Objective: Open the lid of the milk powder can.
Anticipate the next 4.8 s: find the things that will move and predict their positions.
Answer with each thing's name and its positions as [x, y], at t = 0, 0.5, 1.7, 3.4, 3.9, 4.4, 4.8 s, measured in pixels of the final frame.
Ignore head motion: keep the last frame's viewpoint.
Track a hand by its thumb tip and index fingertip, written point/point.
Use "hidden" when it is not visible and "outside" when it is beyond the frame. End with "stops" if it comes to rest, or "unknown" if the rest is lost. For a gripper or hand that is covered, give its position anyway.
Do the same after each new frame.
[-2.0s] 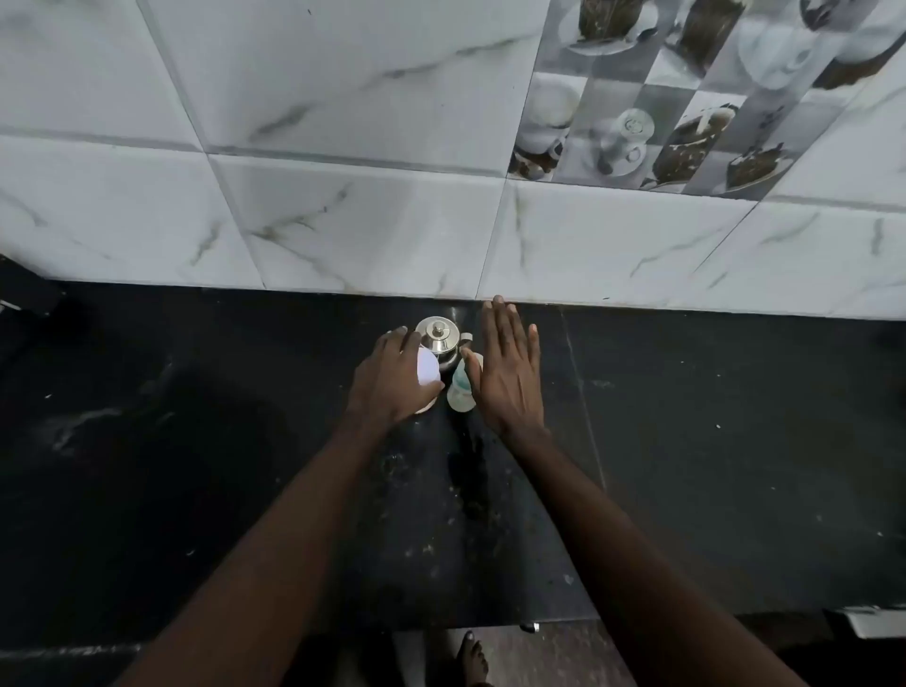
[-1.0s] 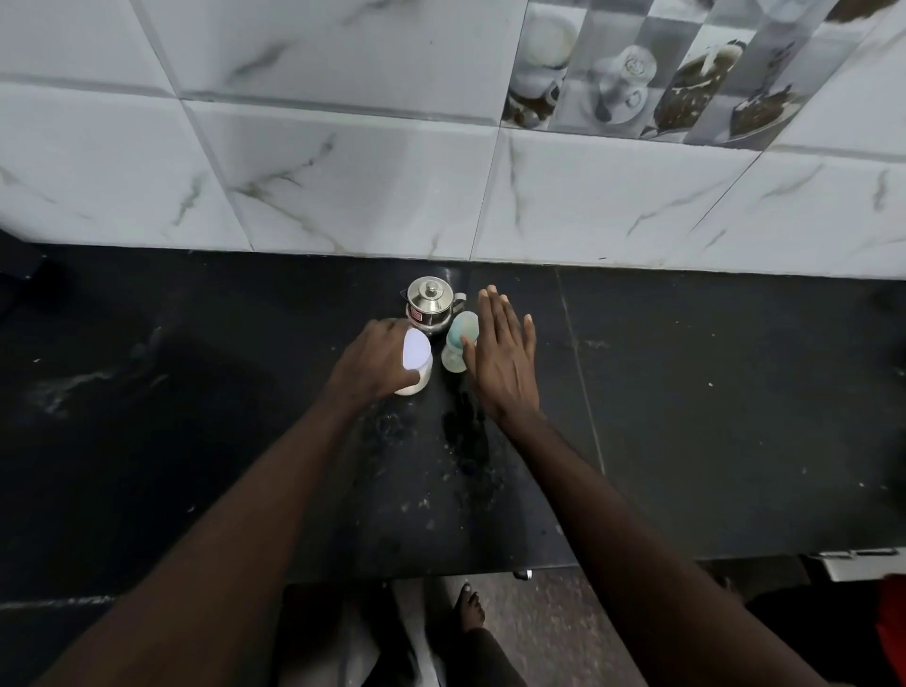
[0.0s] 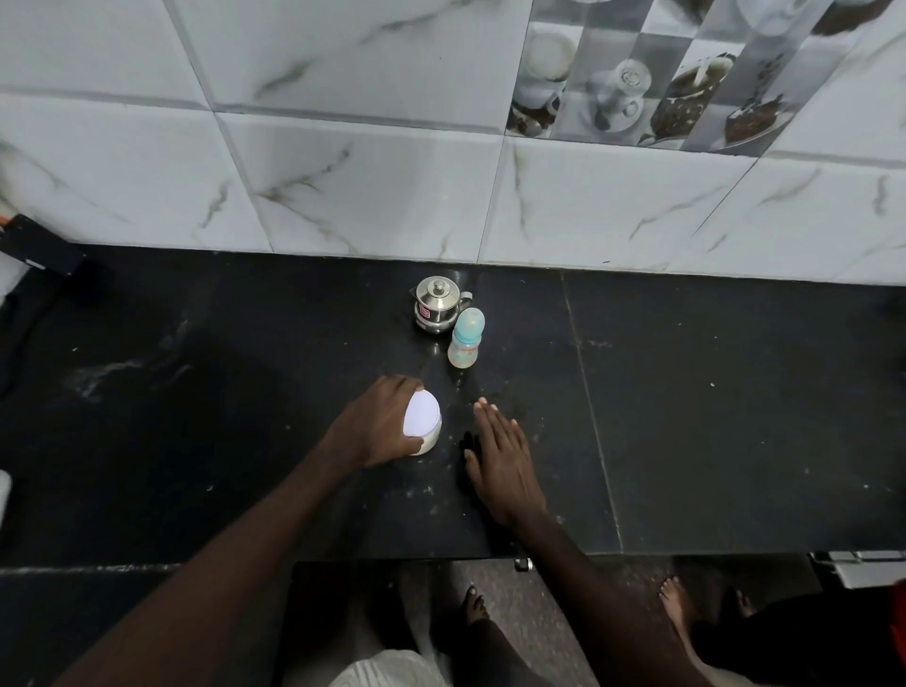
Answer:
clear milk powder jar: [428, 438] [427, 449] [424, 446] hidden hidden [417, 453] [404, 435]
round lavender lid: [420, 414] [420, 425] [419, 414] [428, 417] [423, 412] [419, 418] [370, 398]
left hand: [421, 443]/[418, 386] [419, 453]/[418, 391] [441, 436]/[405, 398] [438, 439]/[422, 390] [445, 416]/[404, 390] [428, 388]/[393, 407] [382, 373]/[356, 394]
right hand: [471, 452]/[480, 406] [425, 474]/[446, 403] [403, 454]/[420, 412] unknown

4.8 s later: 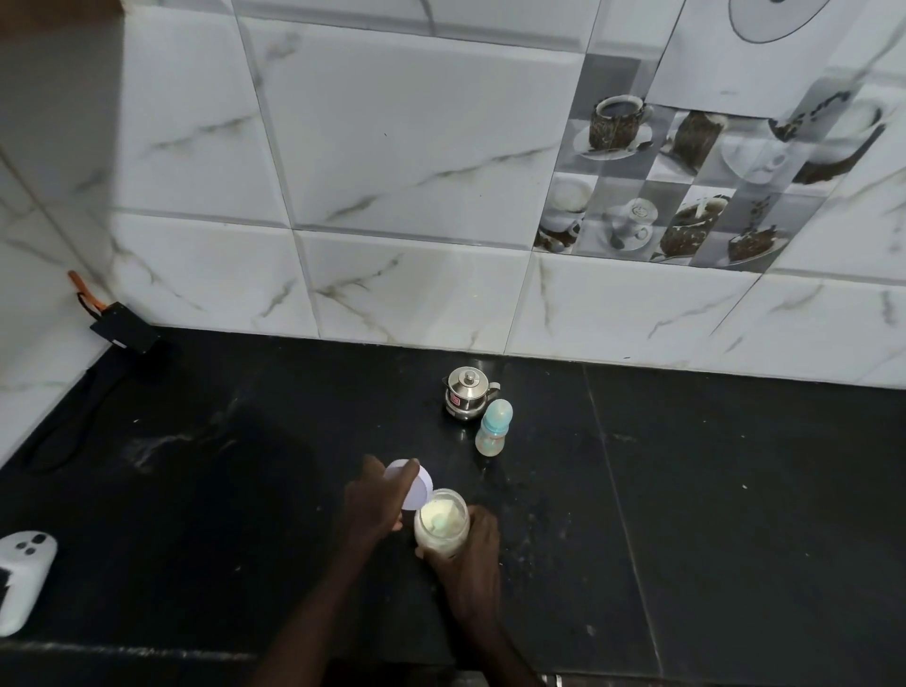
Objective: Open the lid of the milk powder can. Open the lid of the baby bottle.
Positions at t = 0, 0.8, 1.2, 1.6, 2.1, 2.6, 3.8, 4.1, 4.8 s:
round lavender lid: [409, 484] [392, 530] stops
clear baby bottle: [491, 439] [491, 439] [491, 439] [484, 440] [484, 440] [491, 453] [507, 533] stops
clear bottle cap: [500, 411] [500, 411] [500, 411] hidden hidden hidden [515, 507] stops
left hand: [418, 460]/[391, 479] [413, 557]/[377, 532] [401, 561]/[377, 519] [398, 512]/[395, 470] [448, 474]/[444, 445] [469, 471]/[461, 438] [516, 527]/[514, 462] [518, 532]/[515, 466] [521, 525]/[514, 462]
right hand: [419, 553]/[457, 523] [485, 555]/[492, 489] [512, 444]/[520, 397] [499, 446]/[485, 410] [497, 442]/[486, 412] [498, 456]/[493, 423] [503, 527]/[515, 479] [512, 523]/[511, 483] [521, 524]/[509, 478]

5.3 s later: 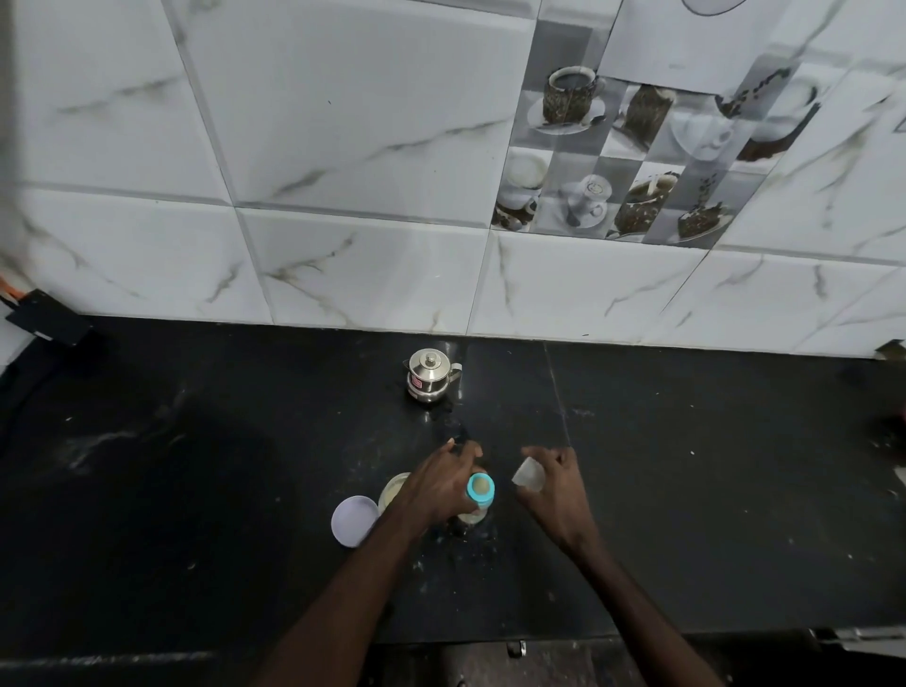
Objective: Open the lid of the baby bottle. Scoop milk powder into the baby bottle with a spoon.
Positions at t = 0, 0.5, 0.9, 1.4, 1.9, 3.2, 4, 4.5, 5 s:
clear milk powder jar: [394, 494] [394, 494] [394, 494] [394, 494] [394, 494] [394, 494] [405, 509] [399, 522] [397, 524]
clear baby bottle: [473, 510] [477, 504] [476, 501] [469, 505] [472, 509] [476, 499] [462, 499] [452, 498] [452, 498]
clear bottle cap: [529, 475] [515, 501] stops
left hand: [478, 511]/[478, 467] [476, 507]/[476, 466] [480, 504]/[478, 467] [481, 499]/[473, 464] [472, 508]/[472, 456] [467, 515]/[475, 468] [368, 517]/[401, 472] [396, 549]/[404, 481] [397, 547]/[405, 484]
right hand: [514, 489]/[521, 454] [505, 524]/[519, 488] [503, 507]/[514, 455] [468, 510]/[473, 465] [481, 509]/[476, 465] [487, 492]/[506, 483] [429, 486]/[419, 480] [405, 497]/[403, 495] [399, 501]/[400, 497]

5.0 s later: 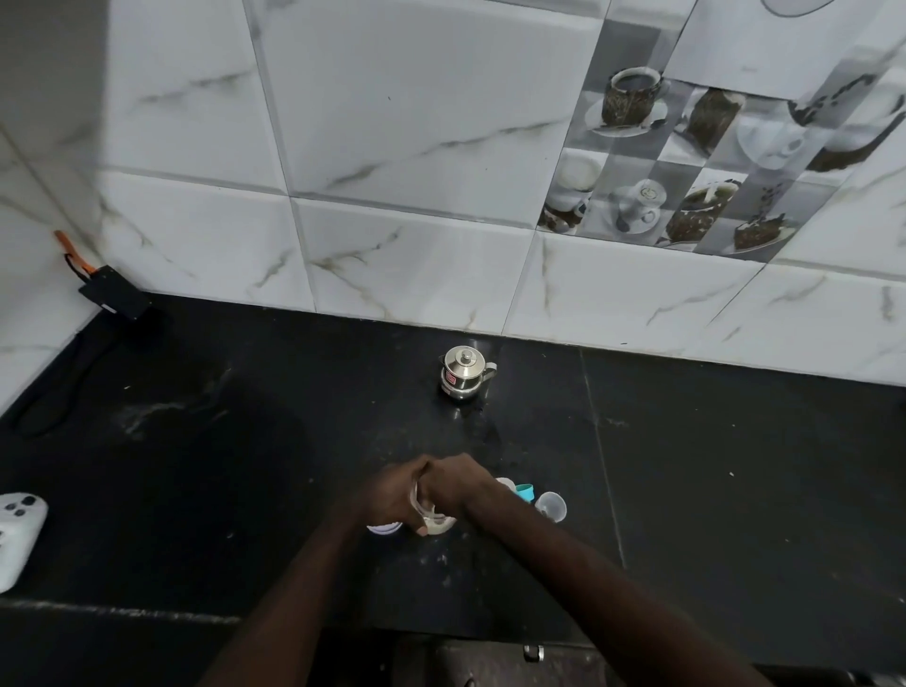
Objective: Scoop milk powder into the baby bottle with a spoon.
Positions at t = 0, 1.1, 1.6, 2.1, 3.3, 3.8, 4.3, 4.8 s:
clear milk powder jar: [432, 514] [427, 504] [436, 499] stops
right hand: [429, 493]/[429, 489] [436, 490]/[440, 485] [464, 487]/[476, 493] [448, 491]/[448, 494] [461, 495]/[467, 509] [467, 504]/[468, 513] [477, 508]/[471, 518] [482, 503]/[473, 505]

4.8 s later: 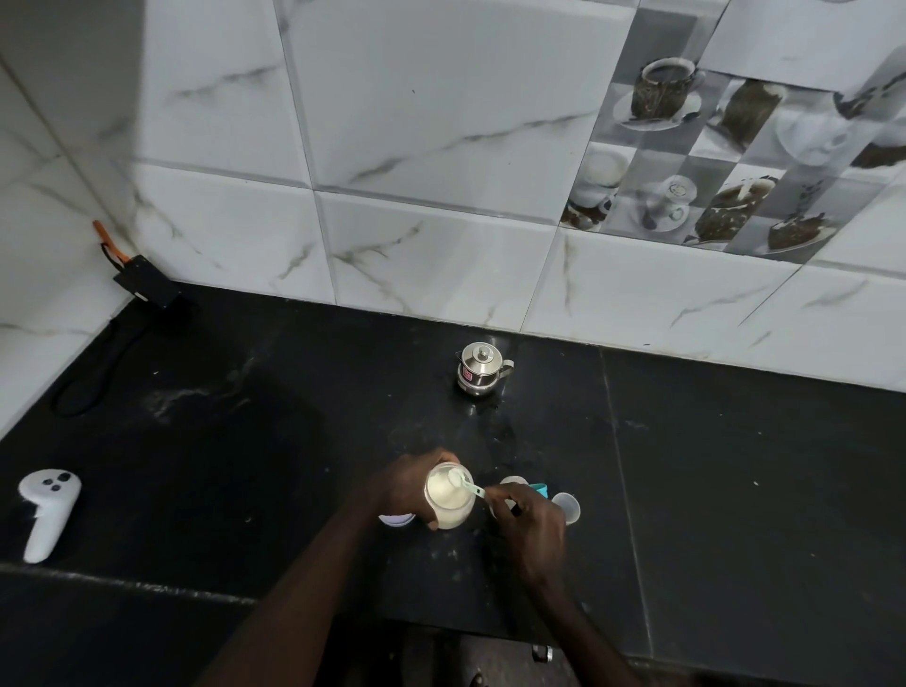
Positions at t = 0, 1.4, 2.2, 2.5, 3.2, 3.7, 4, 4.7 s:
clear baby bottle: [510, 487] [510, 487] [510, 487] [516, 505] [517, 506] [516, 504] [513, 504] [510, 499]
pale green measuring spoon: [469, 486] [465, 490] [505, 471] [538, 487] [523, 492] [528, 488] [526, 489] [550, 473]
left hand: [433, 531]/[455, 474] [433, 532]/[454, 473] [443, 497]/[477, 431] [509, 510]/[524, 444] [508, 504]/[526, 458] [511, 508]/[522, 460] [511, 511]/[522, 462] [506, 501]/[525, 450]
right hand: [495, 500]/[486, 502] [491, 504]/[481, 510] [529, 493]/[527, 490] [566, 503]/[560, 508] [542, 514]/[539, 504] [543, 511]/[536, 501] [548, 509]/[538, 498] [581, 496]/[581, 484]

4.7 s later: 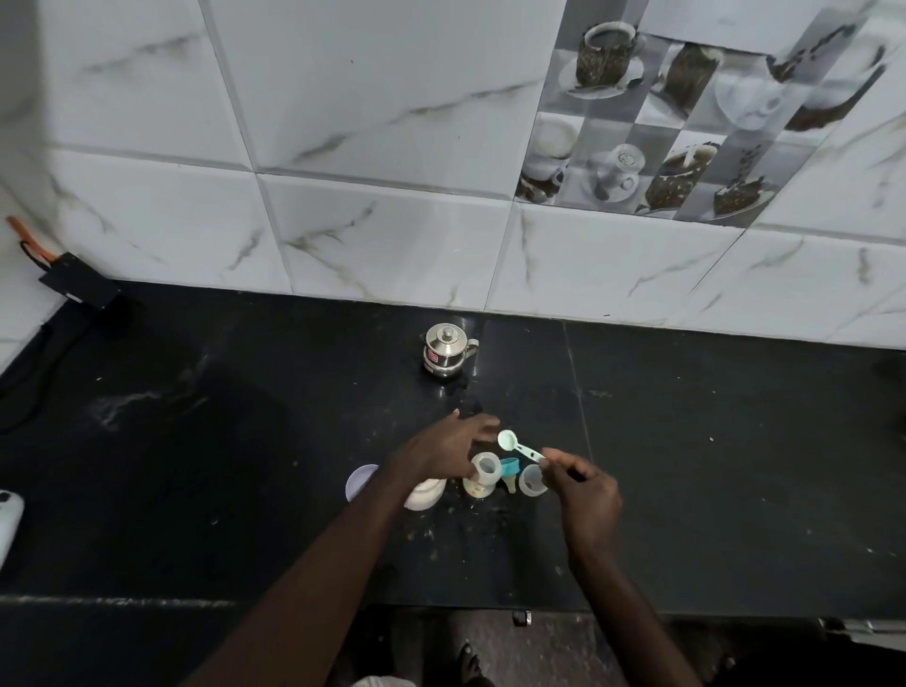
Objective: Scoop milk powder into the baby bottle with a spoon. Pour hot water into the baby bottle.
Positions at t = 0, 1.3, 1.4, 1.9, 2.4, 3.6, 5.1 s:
pale green measuring spoon: [518, 446] [417, 474] [417, 474] [417, 474] [417, 474] hidden hidden
small lidded steel pot: [444, 350] [444, 350] [444, 350] [445, 344] [454, 358] [503, 404] [496, 423]
left hand: [476, 478]/[493, 426] [420, 411]/[424, 403] [426, 406]/[426, 396] [430, 393]/[420, 375] [447, 378]/[411, 345] [506, 429]/[493, 389] [492, 456]/[474, 419]
right hand: [547, 466]/[546, 454] [470, 385]/[469, 385] [483, 362]/[478, 359] [471, 347]/[474, 354] [482, 357]/[477, 348] [517, 378]/[502, 373] [501, 398]/[483, 401]

